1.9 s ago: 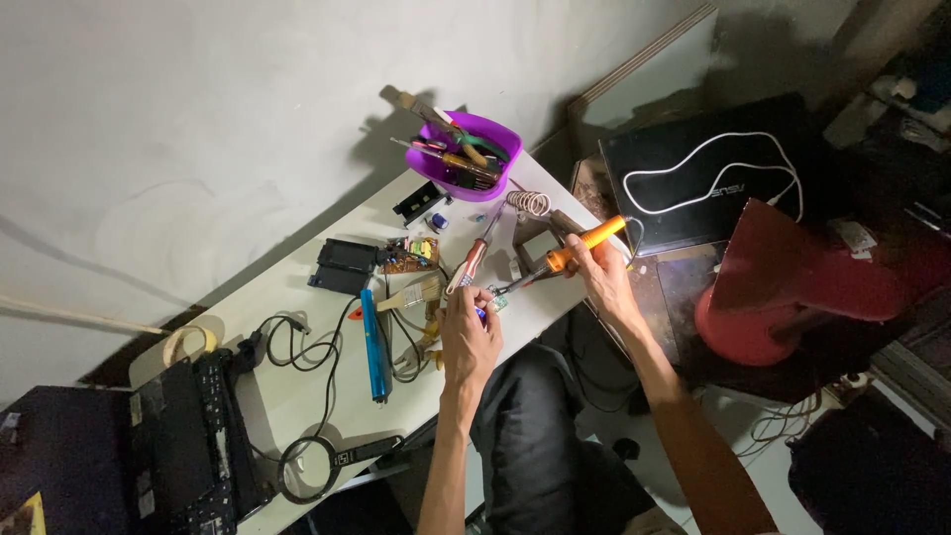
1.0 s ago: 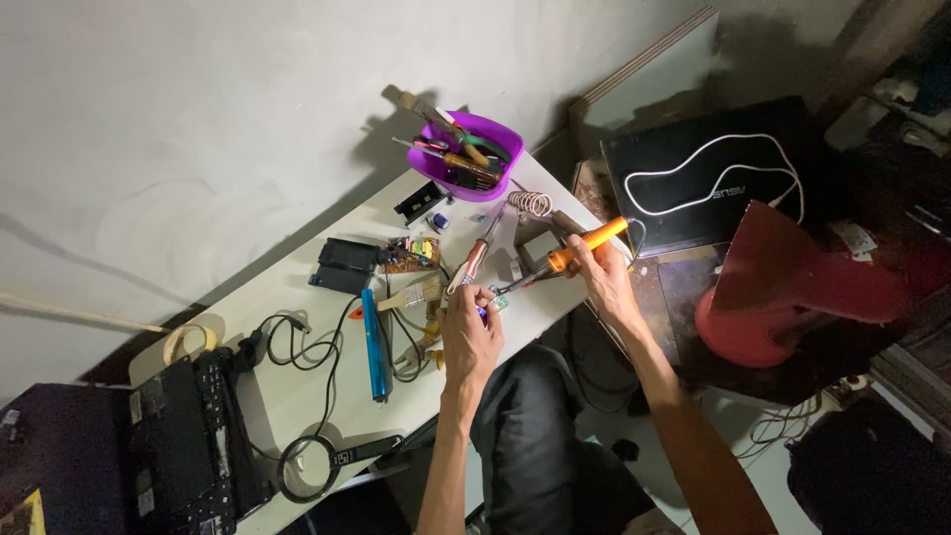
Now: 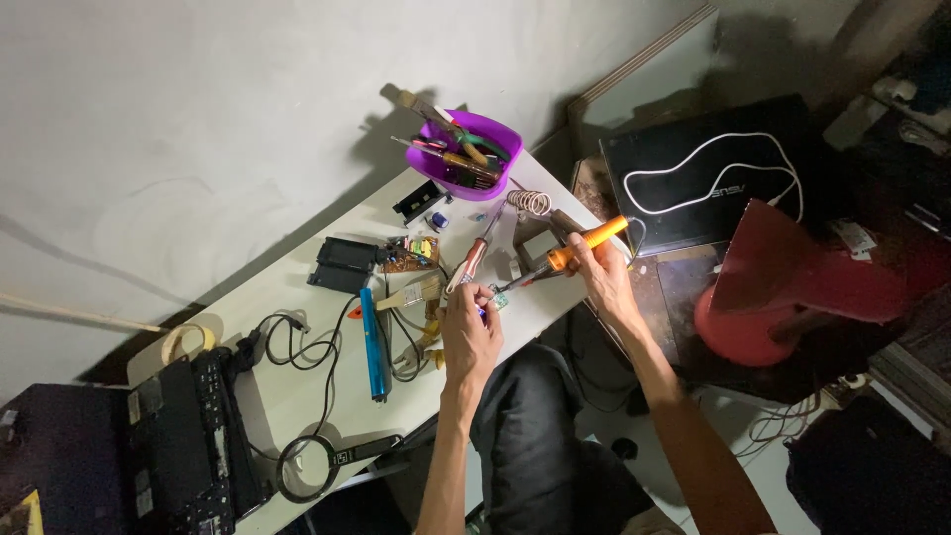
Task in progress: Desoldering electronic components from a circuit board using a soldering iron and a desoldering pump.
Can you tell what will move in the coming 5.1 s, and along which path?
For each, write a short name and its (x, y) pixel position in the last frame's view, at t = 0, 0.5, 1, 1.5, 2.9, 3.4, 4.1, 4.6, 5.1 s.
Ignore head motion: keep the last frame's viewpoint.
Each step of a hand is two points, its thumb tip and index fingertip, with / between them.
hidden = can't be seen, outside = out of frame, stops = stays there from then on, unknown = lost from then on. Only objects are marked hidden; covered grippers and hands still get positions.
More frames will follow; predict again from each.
blue desoldering pump: (373, 343) (373, 343) (373, 343) (373, 343) (348, 409) (352, 386) (348, 356) (410, 292) (428, 272)
purple solder wire spool: (480, 311) (480, 311) (405, 338) (338, 371) stops
left hand: (489, 308)/(488, 297) (489, 308)/(488, 297) (415, 325)/(408, 319) (360, 353)/(347, 350) (282, 398)/(349, 433) (291, 364)/(351, 397) (328, 344)/(330, 330) (385, 290)/(419, 284) (422, 269)/(414, 255)
right hand: (567, 235)/(563, 257) (569, 235)/(564, 253) (575, 231)/(567, 250) (580, 234)/(575, 248) (588, 233)/(582, 247) (592, 232)/(586, 241) (592, 231)/(585, 239) (587, 231)/(581, 241) (577, 231)/(573, 241)

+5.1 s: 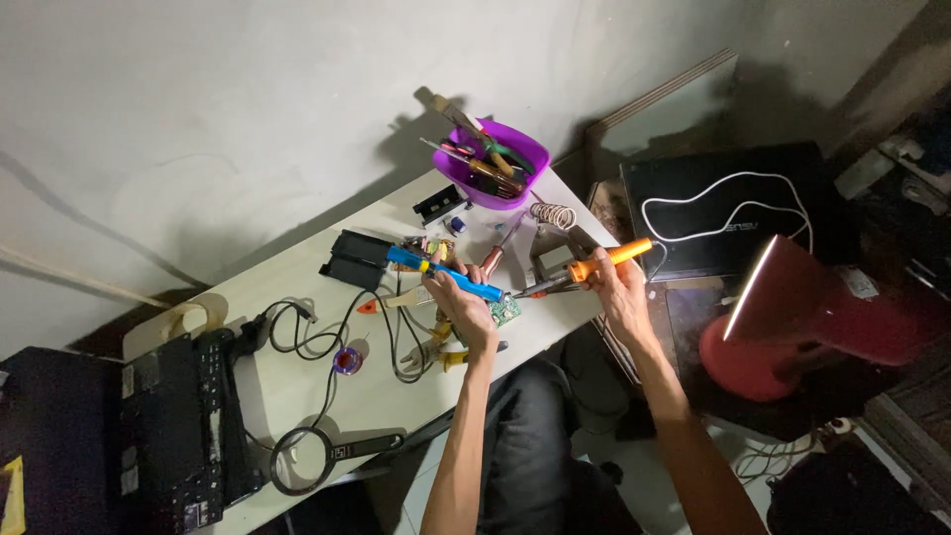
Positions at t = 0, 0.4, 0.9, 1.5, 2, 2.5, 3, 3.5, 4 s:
blue desoldering pump: (446, 275) (446, 282) (448, 279) (447, 279) (449, 279) (450, 282) (440, 292) (442, 299) (451, 311)
left hand: (441, 271)/(433, 256) (465, 289)/(431, 270) (444, 287)/(437, 270) (448, 282)/(425, 277) (447, 280)/(440, 262) (454, 285)/(444, 271) (444, 289)/(428, 274) (439, 298)/(438, 278) (460, 313)/(434, 299)

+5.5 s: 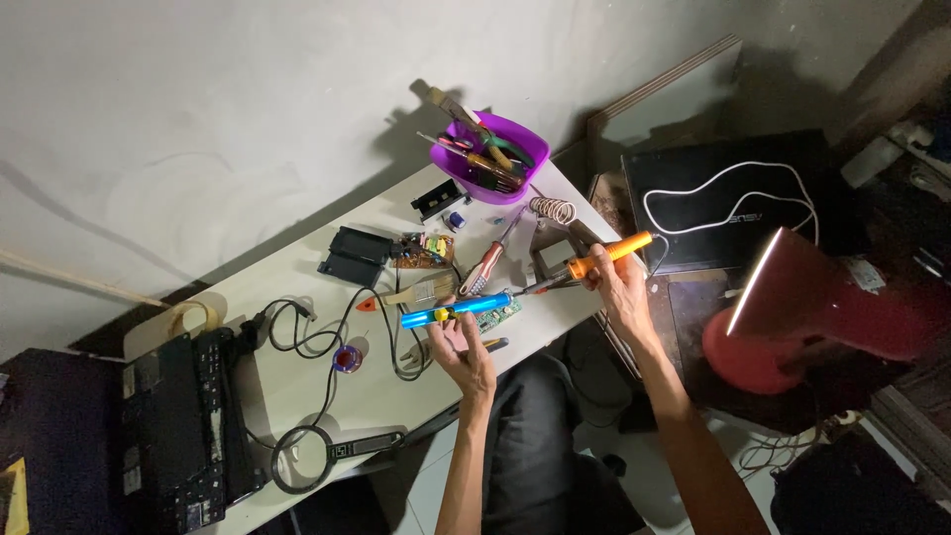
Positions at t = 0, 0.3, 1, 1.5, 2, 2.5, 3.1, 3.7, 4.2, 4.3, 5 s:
blue desoldering pump: (456, 309) (456, 310) (428, 331) (376, 392) (359, 390) (342, 392) (403, 314) (446, 289) (453, 319) (458, 325) (444, 286)
left hand: (465, 316)/(447, 302) (469, 316)/(446, 302) (438, 331)/(427, 314) (296, 383)/(374, 416) (294, 365)/(370, 379) (311, 375)/(333, 368) (391, 303)/(381, 284) (443, 288)/(428, 278) (493, 331)/(464, 310) (494, 334)/(466, 313) (456, 280)/(450, 261)

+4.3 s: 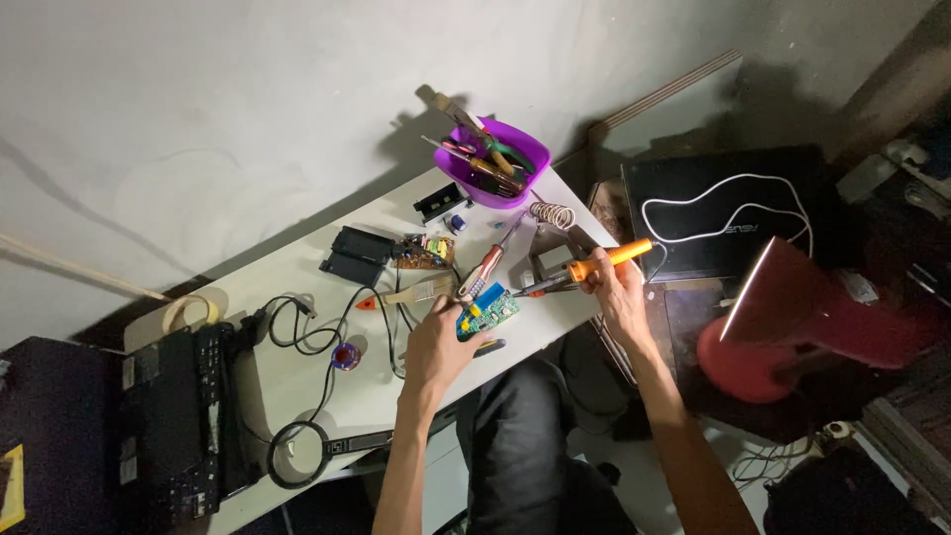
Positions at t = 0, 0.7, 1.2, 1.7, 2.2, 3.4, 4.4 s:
blue desoldering pump: (458, 325) (446, 286) (434, 284) (437, 281) stops
left hand: (494, 336)/(467, 315) (458, 281)/(452, 262) (443, 282)/(419, 268) (442, 281)/(433, 265) (451, 292)/(429, 286) (443, 289)/(411, 289) (450, 287)/(417, 285)

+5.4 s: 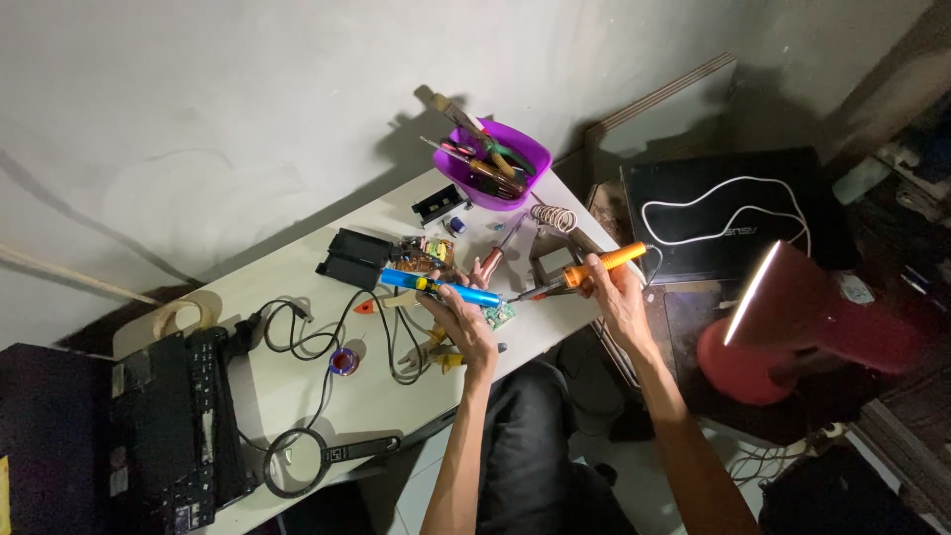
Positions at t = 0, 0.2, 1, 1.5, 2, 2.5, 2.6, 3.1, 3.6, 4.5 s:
blue desoldering pump: (440, 287) (441, 287) (447, 287) (450, 286) (450, 287) (454, 290) (454, 289) (456, 290) (454, 289) (291, 451)
left hand: (448, 285)/(417, 291) (450, 286)/(417, 290) (456, 291)/(422, 287) (460, 294)/(424, 287) (462, 297)/(428, 287) (466, 300)/(432, 286) (467, 300)/(433, 286) (470, 302)/(437, 287) (466, 296)/(442, 276) (219, 454)/(295, 473)
right hand: (589, 258)/(582, 271) (589, 256)/(583, 271) (587, 256)/(582, 275) (588, 255)/(582, 275) (589, 255)/(580, 273) (590, 257)/(581, 271) (589, 256)/(580, 272) (590, 257)/(581, 273) (594, 256)/(585, 271) (607, 250)/(602, 263)

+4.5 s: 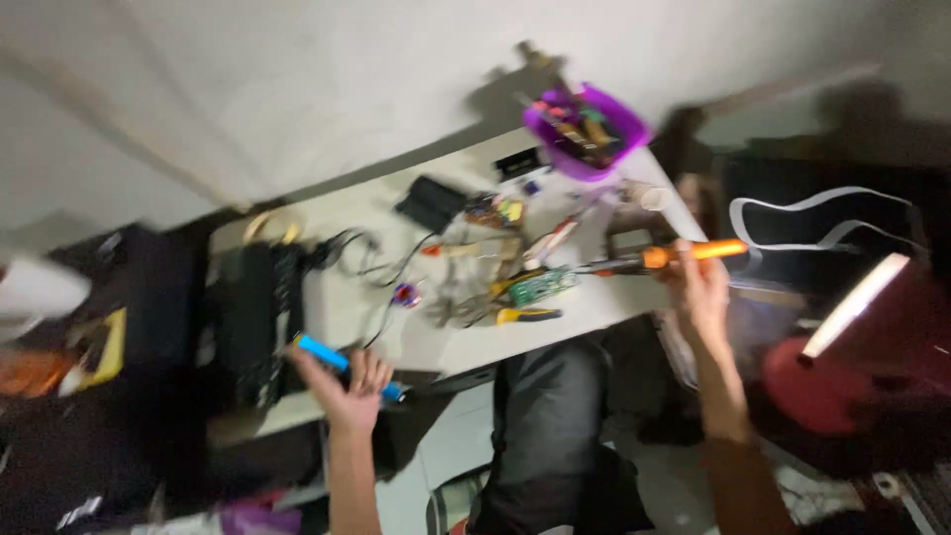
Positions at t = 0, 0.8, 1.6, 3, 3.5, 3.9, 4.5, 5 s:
blue desoldering pump: (349, 369) (350, 367) (485, 315) (490, 307) (493, 316) (497, 314) (493, 309) (496, 249)
left hand: (291, 355)/(349, 388) (324, 347)/(355, 368) (523, 316)/(502, 288) (524, 315)/(507, 287) (531, 336)/(518, 286) (535, 322)/(518, 278) (540, 320)/(512, 272) (495, 241)/(485, 216)

